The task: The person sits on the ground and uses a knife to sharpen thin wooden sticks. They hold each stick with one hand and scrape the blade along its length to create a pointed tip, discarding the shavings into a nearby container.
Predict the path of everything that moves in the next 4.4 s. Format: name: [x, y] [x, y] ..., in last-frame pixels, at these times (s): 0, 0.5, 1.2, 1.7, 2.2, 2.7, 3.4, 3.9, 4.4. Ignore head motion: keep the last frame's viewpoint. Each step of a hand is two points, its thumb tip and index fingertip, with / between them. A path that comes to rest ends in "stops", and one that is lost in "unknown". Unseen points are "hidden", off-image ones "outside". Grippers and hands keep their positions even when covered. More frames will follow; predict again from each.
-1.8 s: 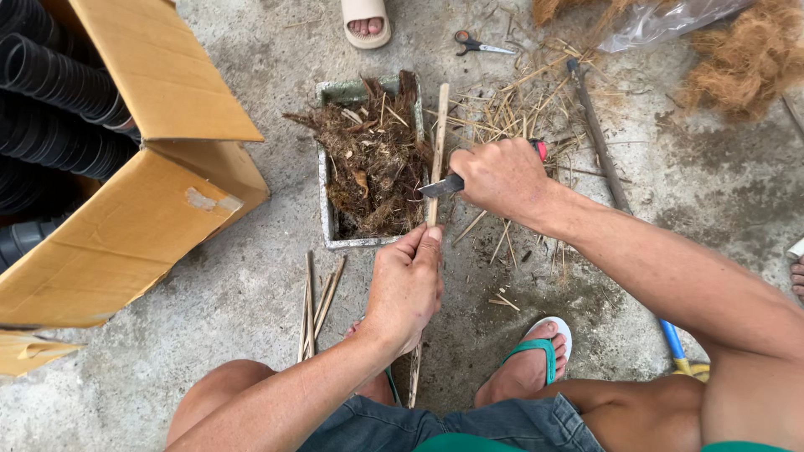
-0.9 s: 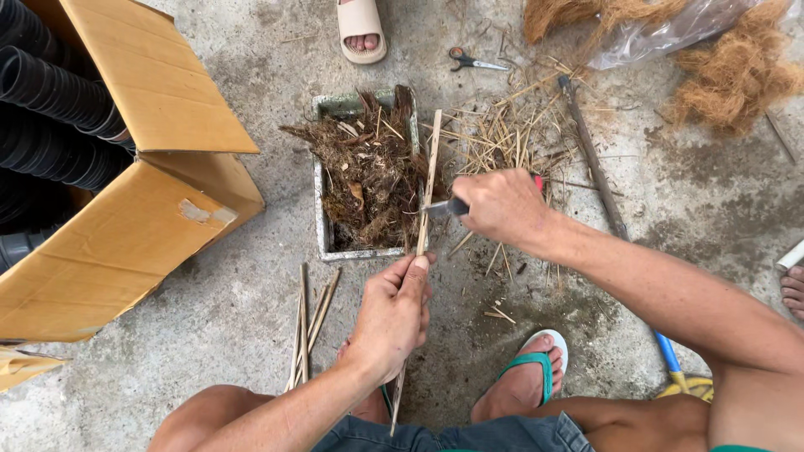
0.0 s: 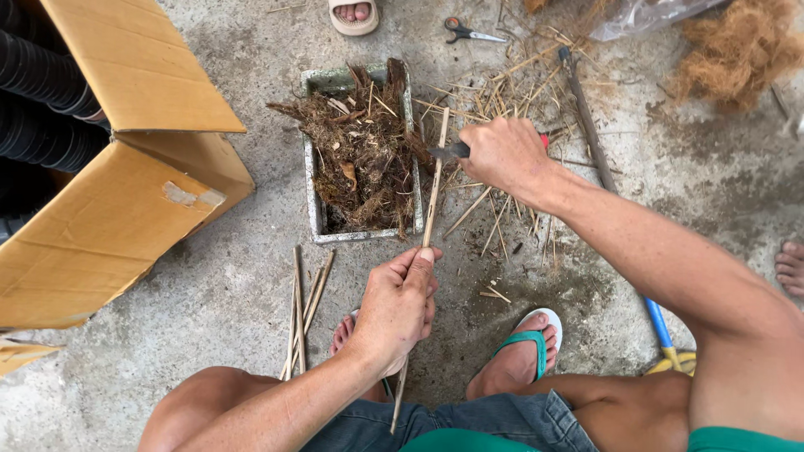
black and red utility knife: [462, 149] [471, 199] [472, 208] [474, 160] [474, 177] [495, 189] [515, 108] [493, 177] [556, 100]
long flat wooden stick: [423, 257] [426, 268] [420, 263] [430, 270] [430, 268] [441, 273] [459, 287] [446, 281] [461, 292]
left hand: [429, 257]/[444, 258] [429, 272]/[446, 276] [419, 259]/[442, 270] [429, 263]/[443, 291] [430, 263]/[444, 290] [438, 273]/[452, 300] [456, 296]/[465, 327] [444, 282]/[453, 313] [456, 304]/[464, 337]
right hand: [470, 148]/[480, 157] [476, 192]/[485, 201] [469, 203]/[479, 211] [474, 160]/[482, 172] [473, 172]/[487, 184] [486, 182]/[496, 194] [517, 117]/[524, 134] [496, 167]/[505, 180] [546, 100]/[552, 117]

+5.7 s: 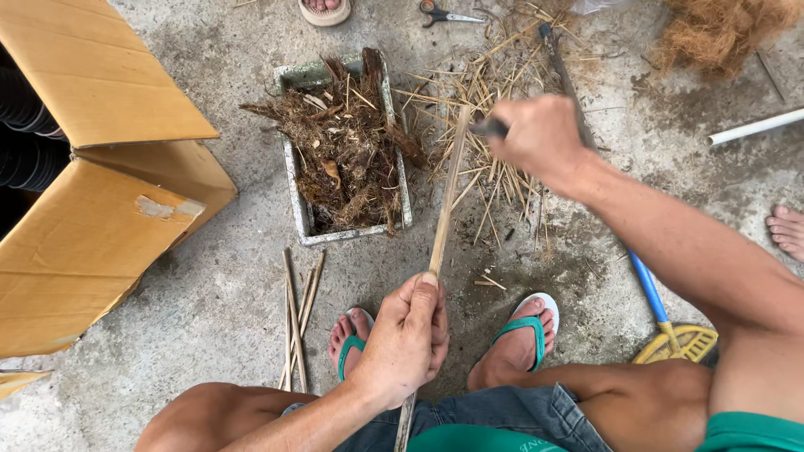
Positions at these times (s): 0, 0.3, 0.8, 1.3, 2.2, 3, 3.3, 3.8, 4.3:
black and red utility knife: [498, 128] [516, 135] [553, 79] [505, 135] [510, 132] [449, 228] [440, 218] [458, 182] [492, 102]
long flat wooden stick: [433, 272] [439, 281] [451, 287] [438, 280] [432, 250] [426, 185] [413, 184] [431, 202] [444, 213]
left hand: [427, 279]/[436, 313] [433, 291]/[439, 326] [443, 308]/[447, 345] [434, 287]/[440, 321] [417, 284]/[436, 306] [415, 274]/[434, 299] [410, 271]/[430, 298] [423, 283]/[439, 314] [430, 292]/[443, 322]
right hand: [500, 121]/[505, 133] [512, 127]/[513, 140] [547, 85]/[550, 106] [504, 121]/[516, 141] [476, 124]/[458, 143] [436, 211]/[451, 215] [426, 206]/[449, 204] [451, 169]/[473, 179] [502, 95]/[506, 111]

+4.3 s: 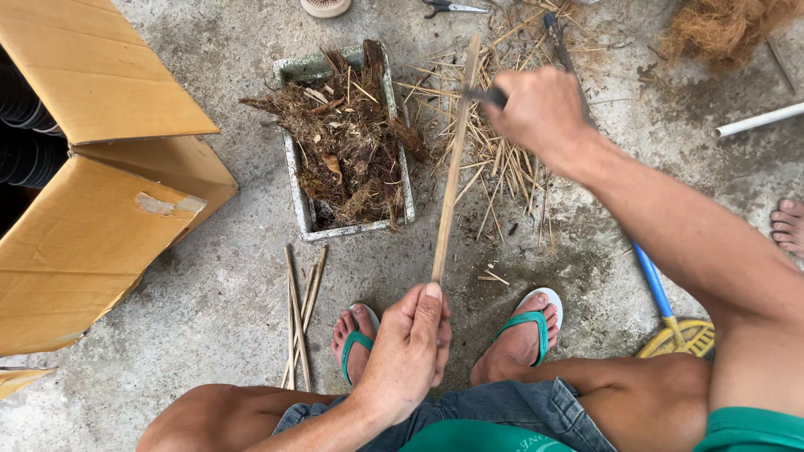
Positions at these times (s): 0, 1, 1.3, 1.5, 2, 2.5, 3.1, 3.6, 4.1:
black and red utility knife: [496, 97] [438, 237] [441, 203] [438, 196] [434, 172] [472, 151] [518, 86] [541, 91] [491, 155]
long flat wooden stick: [447, 211] [415, 200] [416, 198] [414, 205] [413, 200] [439, 218] [472, 237] [450, 190] [454, 155]
left hand: [434, 291]/[447, 322] [416, 267]/[435, 290] [418, 265]/[434, 296] [416, 261]/[432, 292] [412, 250]/[428, 282] [435, 283]/[447, 316] [459, 308]/[465, 345] [427, 268]/[429, 277] [375, 228]/[351, 191]
right hand: [507, 89]/[510, 106] [440, 225]/[450, 223] [440, 198]/[453, 197] [440, 186]/[452, 187] [444, 169]/[453, 163] [468, 147]/[485, 154] [519, 93]/[514, 97] [505, 90]/[521, 110] [462, 163]/[459, 144]

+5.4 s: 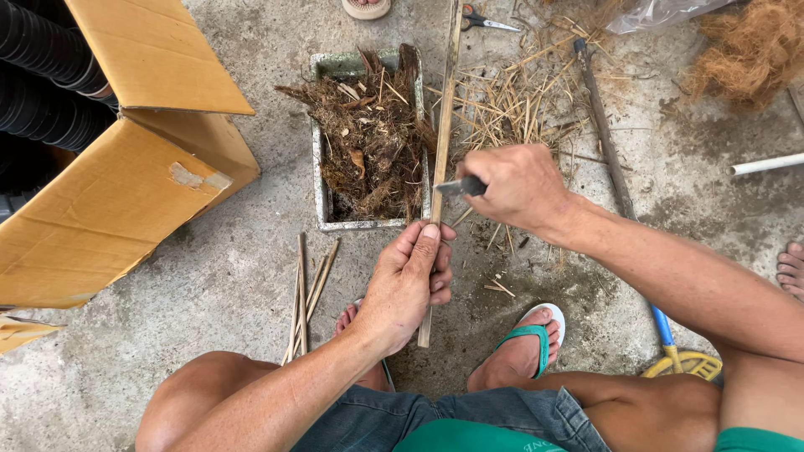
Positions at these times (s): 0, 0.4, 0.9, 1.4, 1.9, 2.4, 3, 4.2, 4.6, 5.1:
black and red utility knife: [474, 185] [471, 161] [497, 146] [522, 127] [507, 160] [536, 115] [544, 112] [539, 117] [532, 119] [531, 104]
long flat wooden stick: [441, 169] [449, 200] [459, 221] [467, 236] [462, 217] [465, 234] [472, 233] [467, 253] [459, 248] [459, 241]
left hand: [435, 231]/[455, 241] [447, 250]/[463, 269] [455, 266]/[471, 284] [460, 276]/[474, 295] [454, 269]/[468, 275] [454, 279]/[460, 285] [460, 280]/[469, 288] [461, 289]/[463, 292] [458, 275]/[460, 274] [461, 261]/[473, 262]
right hand: [462, 173]/[473, 181] [466, 151]/[486, 168] [494, 136]/[511, 156] [519, 128]/[531, 145] [520, 143]/[531, 157] [529, 128]/[542, 143] [552, 119]/[556, 135] [544, 117]/[550, 136] [549, 124]/[555, 137] [556, 101]/[554, 115]

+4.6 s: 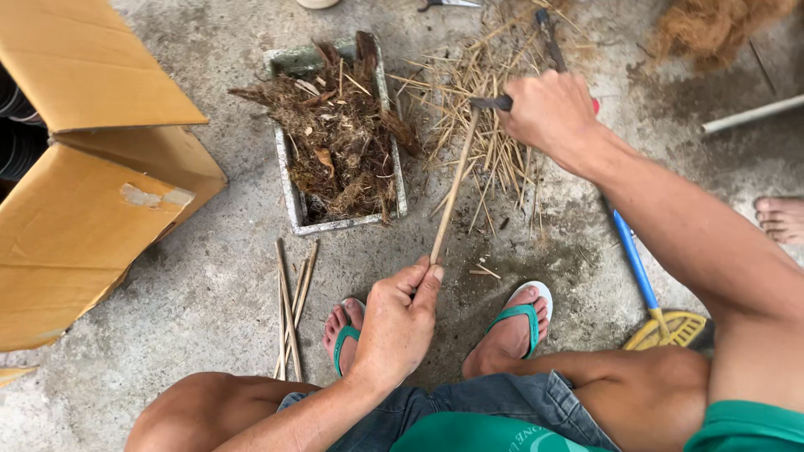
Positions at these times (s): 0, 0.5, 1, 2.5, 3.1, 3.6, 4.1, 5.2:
black and red utility knife: [505, 103] [503, 88] [589, 71] [447, 143] [473, 142] [442, 168] [525, 77] [462, 164]
long flat wooden stick: [438, 244] [437, 237] [421, 218] [410, 221] [414, 222] [415, 230] [447, 253] [408, 258]
left hand: [439, 272]/[442, 270] [440, 258]/[453, 257] [417, 263]/[429, 260] [406, 253]/[423, 245] [415, 254]/[433, 251] [416, 256]/[437, 257] [438, 295]/[458, 298] [414, 229]/[423, 212]
right hand: [522, 107]/[529, 120] [528, 83]/[527, 97] [585, 87]/[587, 70] [454, 144]/[462, 155] [464, 146]/[466, 147] [452, 162]/[461, 167] [519, 92]/[523, 106] [422, 181]/[416, 181]

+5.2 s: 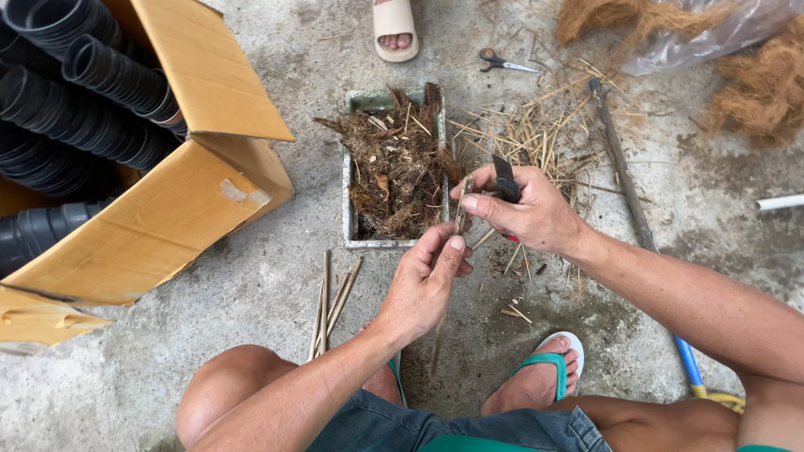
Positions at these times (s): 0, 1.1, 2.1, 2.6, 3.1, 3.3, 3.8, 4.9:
black and red utility knife: [507, 192] [414, 151] [438, 210] [448, 204] [463, 197] [467, 196] [476, 179] [483, 181]
long flat wooden stick: [450, 270] [374, 193] [409, 202] [411, 214] [415, 216] [407, 214] [407, 198] [467, 195]
left hand: [458, 244]/[467, 233] [372, 183]/[413, 172] [403, 209]/[400, 221] [414, 220]/[395, 231] [429, 215]/[410, 226] [428, 211]/[410, 223] [410, 198]/[412, 205] [469, 205]/[470, 194]
right hand: [471, 203]/[465, 203] [389, 140]/[378, 169] [442, 182]/[415, 187] [457, 179]/[430, 197] [471, 162]/[443, 187] [462, 169]/[435, 185] [465, 153]/[444, 164] [476, 172]/[474, 187]

